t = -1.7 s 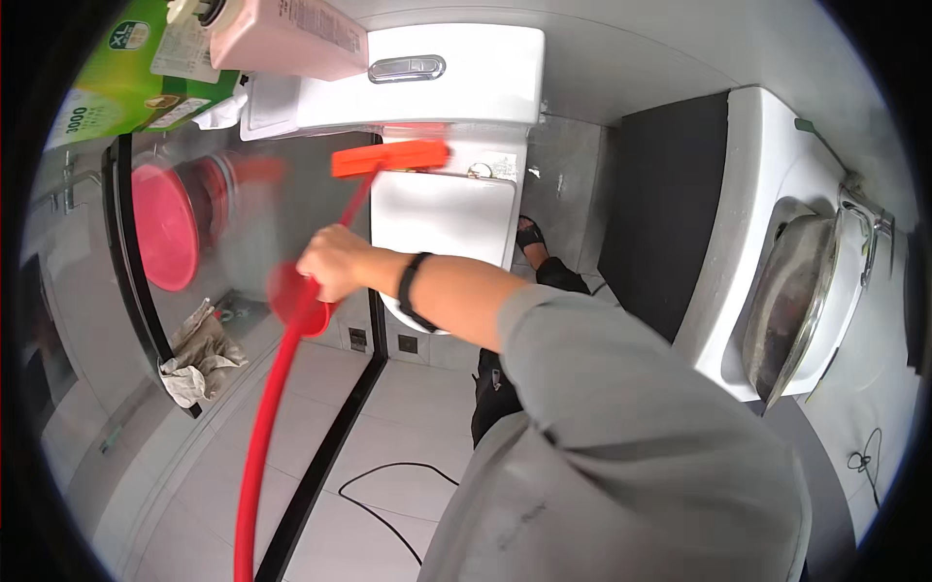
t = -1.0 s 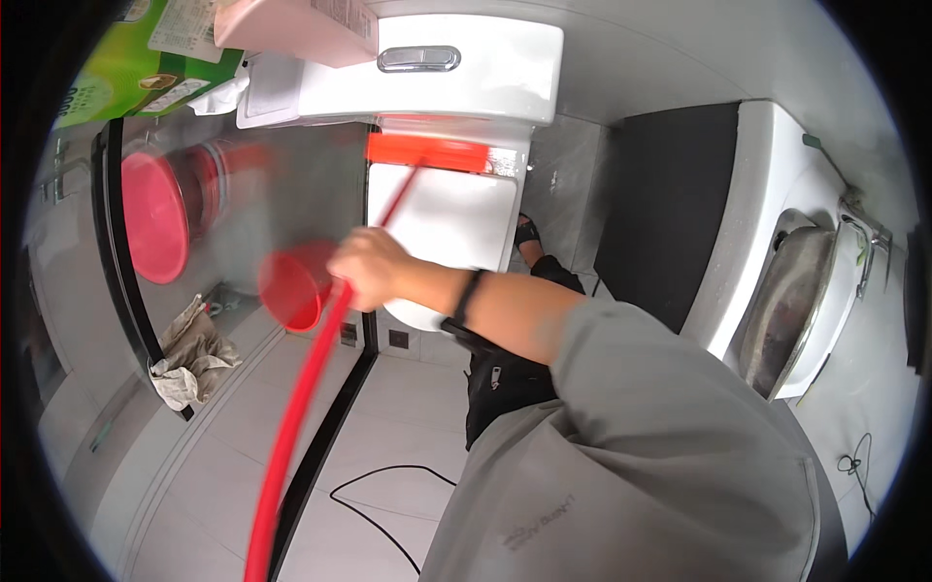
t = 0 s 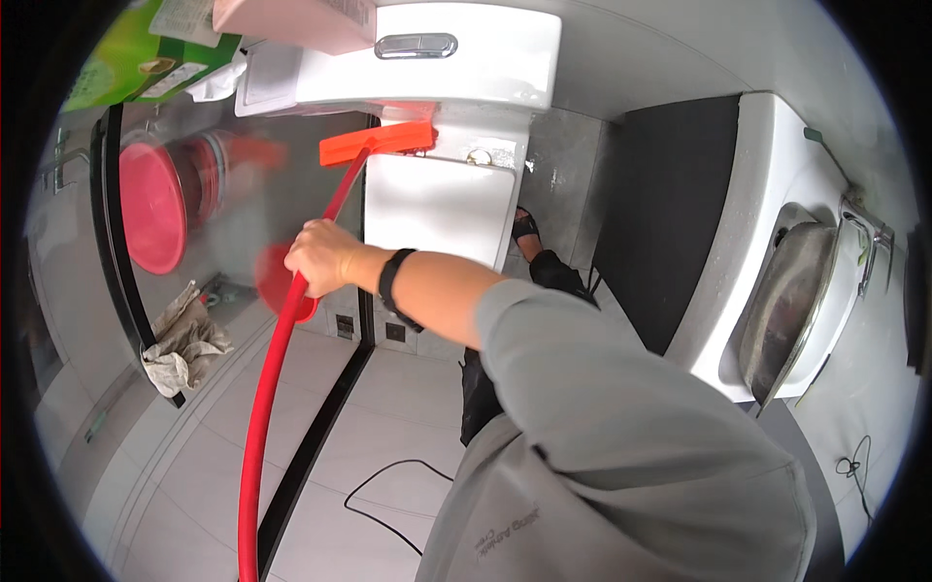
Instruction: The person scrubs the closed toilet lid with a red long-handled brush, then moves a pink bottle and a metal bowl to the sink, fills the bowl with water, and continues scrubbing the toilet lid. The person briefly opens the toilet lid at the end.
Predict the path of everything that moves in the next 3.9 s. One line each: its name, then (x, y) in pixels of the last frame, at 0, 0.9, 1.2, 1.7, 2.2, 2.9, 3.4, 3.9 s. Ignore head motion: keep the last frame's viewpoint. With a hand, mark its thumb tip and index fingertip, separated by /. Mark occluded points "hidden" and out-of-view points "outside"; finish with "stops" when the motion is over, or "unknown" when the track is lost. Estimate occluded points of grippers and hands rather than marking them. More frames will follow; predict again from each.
red long-handled brush: (290, 308) (361, 327) (353, 327) (344, 339) (347, 337) (391, 335) (378, 333) (380, 329)
left hand: outside outside outside (282, 568)/(289, 561) (302, 539)/(318, 545) (322, 535)/(331, 540) (322, 546)/(316, 537) (320, 548)/(315, 539)
right hand: (310, 287)/(308, 273) (380, 304)/(383, 299) (362, 308)/(367, 296) (351, 318)/(351, 309) (363, 312)/(365, 306) (397, 317)/(398, 305) stops

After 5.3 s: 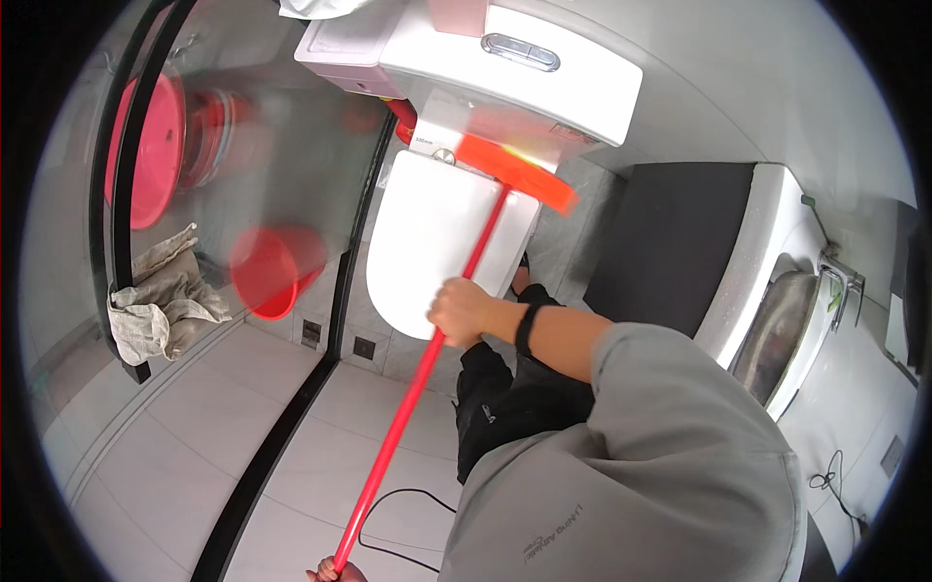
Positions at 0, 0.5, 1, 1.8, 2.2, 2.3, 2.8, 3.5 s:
red long-handled brush: (433, 349) (445, 354) (433, 353) (396, 342) (458, 362) (462, 364) (500, 370) (504, 353)
left hand: (311, 577)/(307, 571) (313, 571)/(314, 569) (308, 575)/(315, 579) (298, 580)/(304, 579) outside outside outside (392, 573)/(385, 576)
right hand: (444, 333)/(444, 320) (452, 339)/(452, 324) (444, 339)/(443, 323) (418, 323)/(418, 311) (474, 343)/(473, 331) (481, 345)/(480, 332) (511, 348)/(518, 333) (515, 325)/(520, 313)

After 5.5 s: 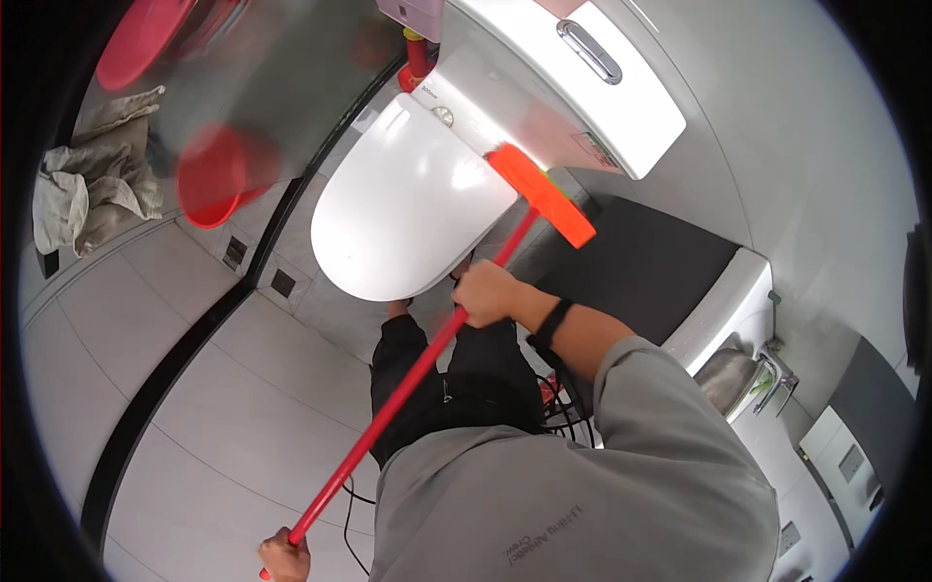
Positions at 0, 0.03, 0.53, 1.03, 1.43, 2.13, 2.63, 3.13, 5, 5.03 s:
red long-handled brush: (449, 332) (457, 336) (464, 337) (451, 323) (457, 328) (462, 333) (471, 341) (466, 341) (422, 297) (414, 290)
left hand: (296, 528)/(292, 541) (300, 531)/(296, 545) (307, 533)/(304, 545) (300, 527)/(296, 538) (307, 531)/(303, 540) (319, 538)/(313, 550) (321, 537)/(317, 550) (316, 542)/(311, 554) (328, 508)/(323, 523) (317, 505)/(313, 520)
right hand: (471, 315)/(474, 302) (478, 320)/(481, 307) (480, 320)/(486, 308) (470, 306)/(477, 295) (477, 310)/(479, 297) (480, 314)/(483, 302) (489, 323)/(491, 310) (485, 322)/(484, 310) (453, 283)/(454, 274) (444, 272)/(446, 263)

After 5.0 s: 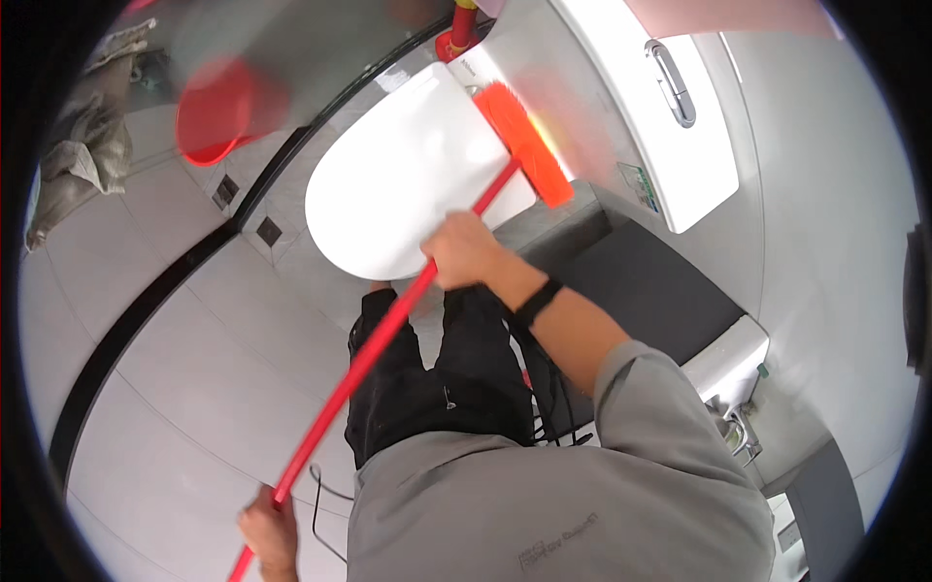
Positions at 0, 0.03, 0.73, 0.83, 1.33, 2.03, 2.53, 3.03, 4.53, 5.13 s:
red long-handled brush: (414, 292) (406, 285) (423, 302) (447, 316) (384, 241) (295, 489) (218, 466) (269, 474) (323, 495) (320, 506)
left hand: (287, 494)/(281, 509) (277, 490)/(272, 506) (289, 519)/(278, 532) (303, 529)/(290, 538) outside unknown
right hand: (448, 280)/(451, 272) (440, 268)/(445, 259) (444, 281)/(448, 270) (457, 295)/(461, 285) (406, 206)/(405, 195) (320, 336)/(339, 317) (274, 293)/(278, 279) (303, 320)/(305, 310) (317, 328)/(327, 325) (322, 330)/(332, 334)

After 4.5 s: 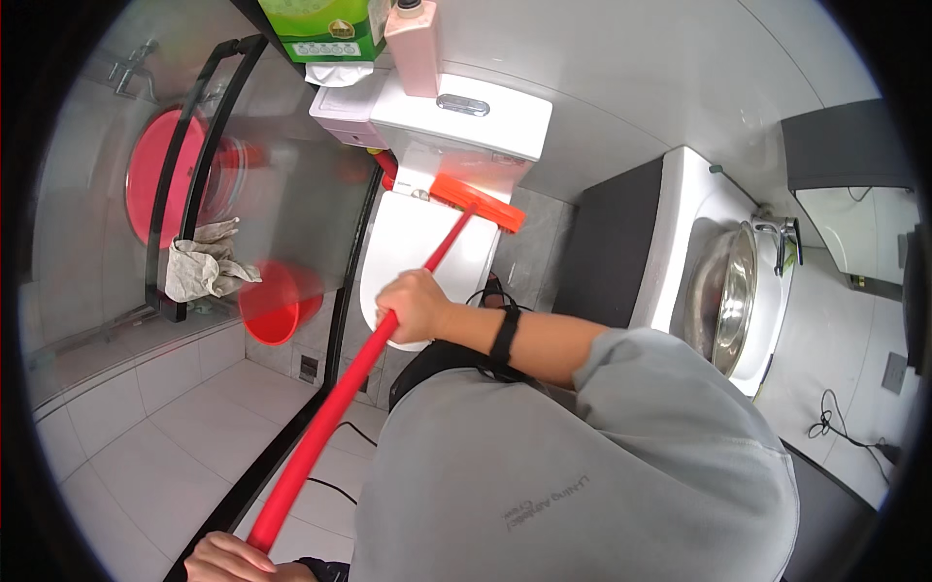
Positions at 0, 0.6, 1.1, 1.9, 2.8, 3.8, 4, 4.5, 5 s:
red long-handled brush: (379, 338) (376, 340) (386, 336) (314, 303) (394, 332) (317, 327) (376, 357) (304, 338) (312, 336)
left hand: outside outside outside outside outside outside outside/(230, 579) outside outside
right hand: (382, 327)/(385, 319) (383, 321)/(387, 317) (386, 318)/(390, 310) (325, 296)/(325, 286) (380, 321)/(384, 316) (336, 308)/(337, 301) (385, 332)/(390, 326) (329, 315)/(327, 308) (333, 313)/(334, 306)

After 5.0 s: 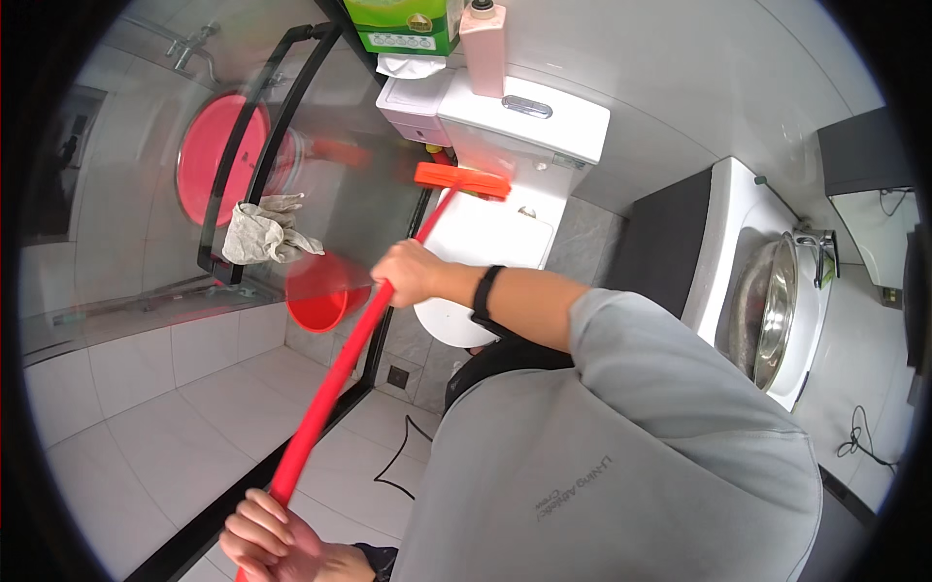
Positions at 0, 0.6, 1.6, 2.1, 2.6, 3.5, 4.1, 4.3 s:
red long-handled brush: (374, 310) (385, 331) (408, 323) (361, 308) (354, 314) (413, 338) (423, 344) (404, 339)
left hand: (231, 570)/(265, 563) (216, 552)/(248, 555) (215, 544)/(247, 557) (220, 548)/(251, 569) (228, 533)/(246, 554) (251, 547)/(270, 564) (238, 524)/(259, 540) (234, 530)/(253, 535)
right hand: (389, 298)/(392, 291) (401, 317)/(397, 308) (419, 314)/(425, 307) (380, 301)/(384, 293) (377, 308)/(378, 298) (425, 333)/(427, 322) (437, 332)/(440, 324) (426, 326)/(428, 318)

